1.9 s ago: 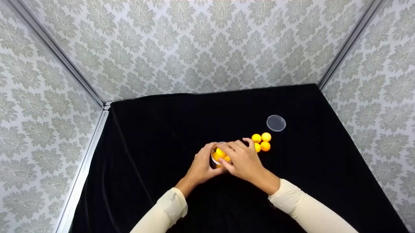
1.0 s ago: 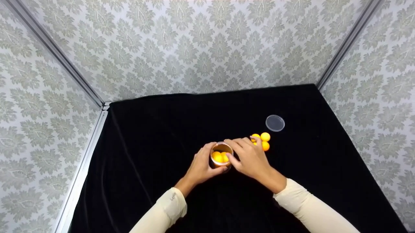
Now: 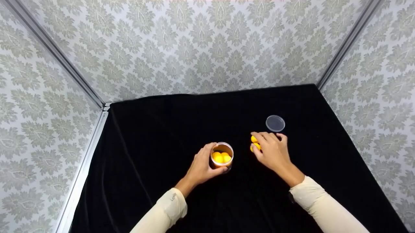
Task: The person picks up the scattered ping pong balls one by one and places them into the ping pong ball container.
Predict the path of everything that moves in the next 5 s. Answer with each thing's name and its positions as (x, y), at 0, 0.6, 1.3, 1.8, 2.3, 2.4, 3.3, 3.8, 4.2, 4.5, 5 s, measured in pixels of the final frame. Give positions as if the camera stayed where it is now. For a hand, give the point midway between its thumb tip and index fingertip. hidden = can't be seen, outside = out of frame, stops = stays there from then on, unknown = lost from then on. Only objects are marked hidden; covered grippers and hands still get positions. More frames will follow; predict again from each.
orange ping pong ball: (265, 146) (265, 146) (265, 146) (264, 146) (265, 146) (265, 146) (252, 141) (239, 143) (230, 146) (225, 148) (226, 148)
right hand: (249, 138) (258, 140) (259, 143) (258, 144) (258, 144) (259, 144) (247, 139) (233, 141) (224, 144) (219, 146) (219, 147)

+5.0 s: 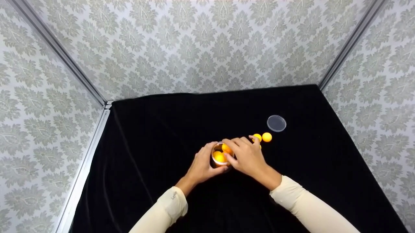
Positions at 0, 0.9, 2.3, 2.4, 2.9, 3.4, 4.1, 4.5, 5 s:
orange ping pong ball: (256, 147) (256, 147) (256, 147) (256, 147) (256, 148) (256, 147) (256, 148) (253, 147) (244, 144)
right hand: (220, 146) (225, 143) (250, 142) (251, 142) (252, 144) (250, 145) (250, 145) (248, 145) (238, 142)

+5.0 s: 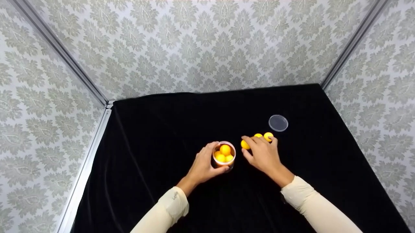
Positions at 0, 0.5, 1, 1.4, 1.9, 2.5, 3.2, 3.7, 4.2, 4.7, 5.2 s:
orange ping pong ball: (246, 144) (237, 142) (226, 148) (223, 148) (225, 150) (228, 153) stops
right hand: (239, 142) (231, 140) (221, 144) (217, 146) (219, 148) (221, 147) (235, 134) (252, 132) (260, 133) (262, 135) (264, 134)

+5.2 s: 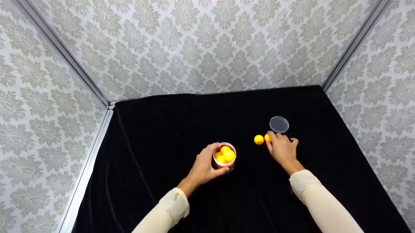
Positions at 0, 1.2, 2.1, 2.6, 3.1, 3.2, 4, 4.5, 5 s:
orange ping pong ball: (268, 138) (246, 135) (221, 149) stops
right hand: (264, 136) (242, 134) (217, 148) (217, 149) (221, 146) (222, 146) (242, 136) (253, 136) (253, 137)

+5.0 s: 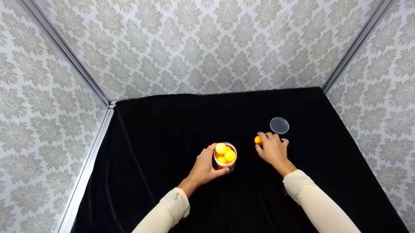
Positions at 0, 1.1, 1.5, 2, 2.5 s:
orange ping pong ball: (259, 140) (252, 138) (241, 137) (233, 140) (229, 144)
right hand: (253, 138) (247, 136) (237, 136) (229, 139) (225, 142)

